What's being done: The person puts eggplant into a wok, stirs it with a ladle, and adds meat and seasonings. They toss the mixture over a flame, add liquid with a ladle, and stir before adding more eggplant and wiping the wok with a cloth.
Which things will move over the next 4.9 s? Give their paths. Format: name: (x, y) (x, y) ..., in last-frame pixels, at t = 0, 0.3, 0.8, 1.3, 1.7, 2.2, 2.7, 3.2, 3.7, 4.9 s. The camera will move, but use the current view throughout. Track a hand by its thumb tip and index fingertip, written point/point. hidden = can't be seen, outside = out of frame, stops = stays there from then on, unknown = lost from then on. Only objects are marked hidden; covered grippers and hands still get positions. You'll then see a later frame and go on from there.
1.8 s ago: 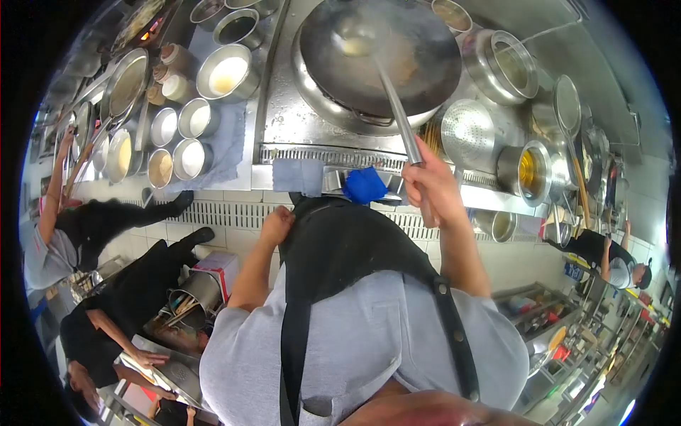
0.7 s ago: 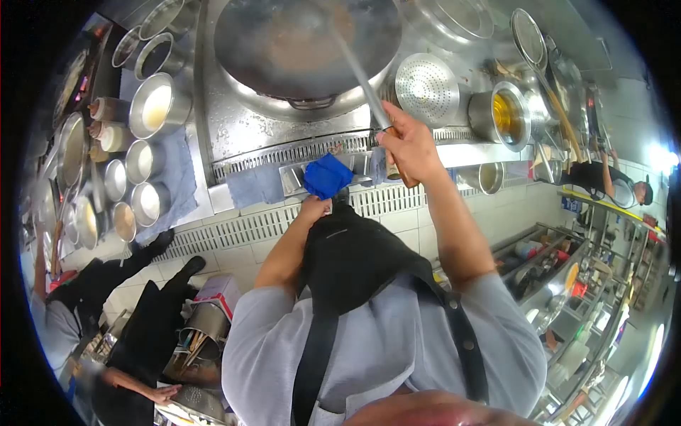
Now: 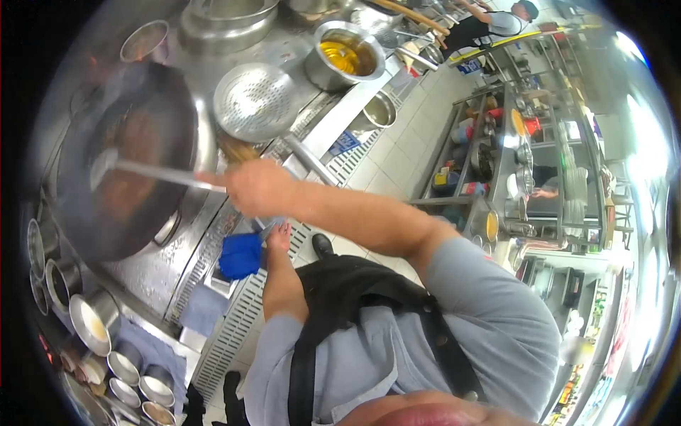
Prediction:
steel ladle with wooden grip: (165, 175) (213, 191) stops
mesh skimmer with metal handle: hidden hidden hidden hidden hidden hidden hidden hidden (418, 0) outside
left hand: (273, 219)/(277, 215) (271, 199)/(276, 195) (265, 206)/(261, 207) (361, 222)/(357, 221) (392, 126)/(386, 126) (401, 116)/(395, 118) (442, 73)/(433, 75) (434, 82)/(427, 84) (436, 80)/(431, 80) (464, 12)/(459, 9)
right hand: (239, 191)/(207, 169) (334, 186)/(320, 154) (458, 238)/(458, 237) (460, 199)/(457, 196) (470, 146)/(465, 145) (434, 26)/(424, 27) outside (434, 1)/outside (434, 5)/(432, 7) outside

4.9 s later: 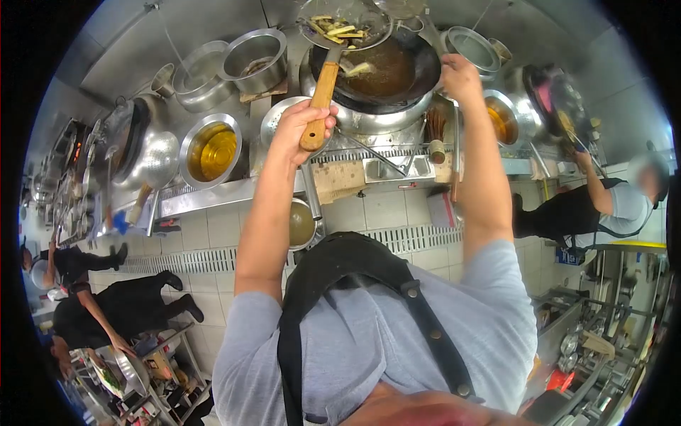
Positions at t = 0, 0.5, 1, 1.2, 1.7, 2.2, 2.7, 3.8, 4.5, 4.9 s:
mesh strainer with wooden handle: (344, 26) (285, 30) (273, 47) (289, 45) (277, 45) (248, 53) (249, 51) (247, 62) stops
mesh skimmer with metal handle: (410, 13) (406, 51) (361, 58) (355, 25) (393, 28) (392, 64) (368, 58) (360, 71) (456, 72) (396, 47)
eggplant strips: (336, 29) (283, 33) (270, 53) (288, 52) (279, 48) (250, 56) stops
left hand: (325, 109)/(331, 103) (290, 117)/(290, 110) (288, 155)/(286, 145) (294, 154)/(295, 144) (268, 144)/(274, 134) (234, 123)/(241, 119) (219, 131)/(236, 124) (298, 261)/(291, 258) (293, 295)/(288, 292) (285, 300)/(280, 294)
right hand: (446, 66)/(443, 58) (439, 104)/(436, 108) (425, 111)/(418, 109) (416, 92)/(411, 86) (437, 84)/(431, 78) (442, 111)/(438, 111) (449, 118)/(440, 114) (453, 122)/(443, 118) (466, 104)/(468, 102) (420, 154)/(416, 145)

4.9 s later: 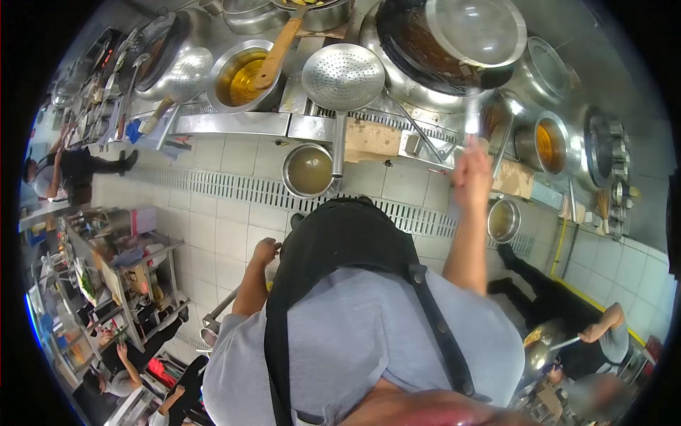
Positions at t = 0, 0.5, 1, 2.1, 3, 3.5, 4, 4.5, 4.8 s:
mesh strainer with wooden handle: (303, 6) (303, 6) outside (155, 26) outside outside outside outside outside
mesh skimmer with metal handle: (476, 32) (335, 64) stops
eggplant strips: (303, 3) (303, 3) outside (155, 57) stops
left hand: (279, 245)/(276, 238) (235, 248)/(235, 245) (202, 236)/(205, 234) (149, 216)/(152, 216) (156, 191)/(158, 191) (171, 199)/(174, 205) (172, 174)/(172, 173) (181, 152)/(182, 144) (173, 149)/(173, 142)
right hand: (469, 149)/(467, 137) (358, 165)/(367, 159) (266, 29)/(258, 35) (121, 91)/(128, 81) outside (230, 24)/(251, 6) (265, 43)/(282, 39) (123, 103)/(129, 89) (124, 113)/(130, 97)

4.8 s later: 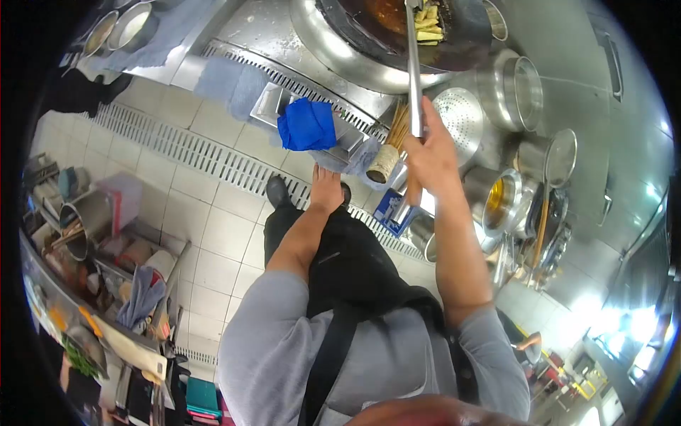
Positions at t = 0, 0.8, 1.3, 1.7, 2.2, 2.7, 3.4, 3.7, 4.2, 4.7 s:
steel ladle with wooden grip: (414, 85) (464, 50) (456, 94) (446, 72) (432, 51) (455, 52) (452, 85) stops
blue cloth: (306, 125) (306, 125) (331, 129) (322, 124) (338, 153) (344, 108) (335, 127) (381, 127) (374, 168) (421, 151)
eggplant strips: (428, 23) (428, 23) (400, 0) outside outside (487, 22) hidden hidden hidden hidden
left hand: (340, 183)/(335, 165) (310, 130)/(283, 100) (333, 130)/(334, 105) (317, 93)/(334, 93) (363, 150)/(356, 159) (368, 109)/(353, 90) (324, 154)/(342, 103) (266, 119)/(277, 68) (331, 178)/(374, 138) (335, 122)/(359, 105)
right hand: (402, 129)/(423, 99) (456, 76)/(461, 58) (462, 187)/(475, 153) (437, 131)/(451, 107) (442, 149)/(459, 111) (459, 116)/(476, 90) (344, 123)/(362, 108) (435, 133)/(444, 110) (445, 173)/(450, 133) (529, 173)/(522, 155)

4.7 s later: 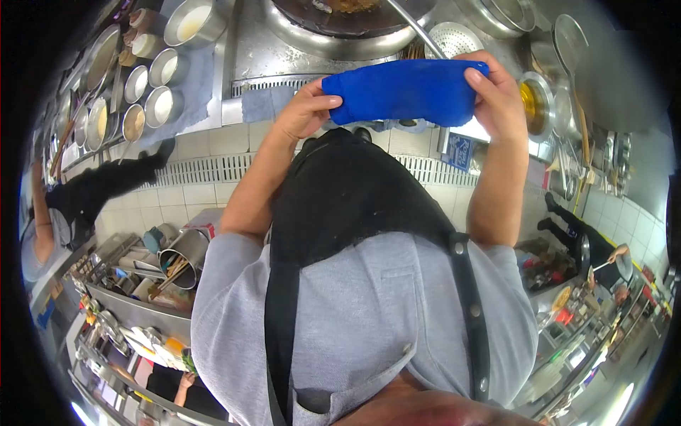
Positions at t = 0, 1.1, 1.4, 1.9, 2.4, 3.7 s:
steel ladle with wooden grip: (415, 27) (415, 27) (415, 27) (415, 27) (415, 27) (401, 20)
blue cloth: (404, 93) (374, 91) (352, 73) (349, 79) (382, 83) (355, 68)
left hand: (341, 101)/(353, 83) (334, 77)/(332, 69) (360, 77)/(356, 77) (325, 62)/(331, 46) (367, 74)/(389, 71) (355, 64)/(358, 64)
right hand: (468, 71)/(460, 61) (433, 80)/(424, 72) (351, 88)/(361, 65) (398, 85)/(372, 76) (378, 95)/(373, 63) (445, 95)/(443, 64)

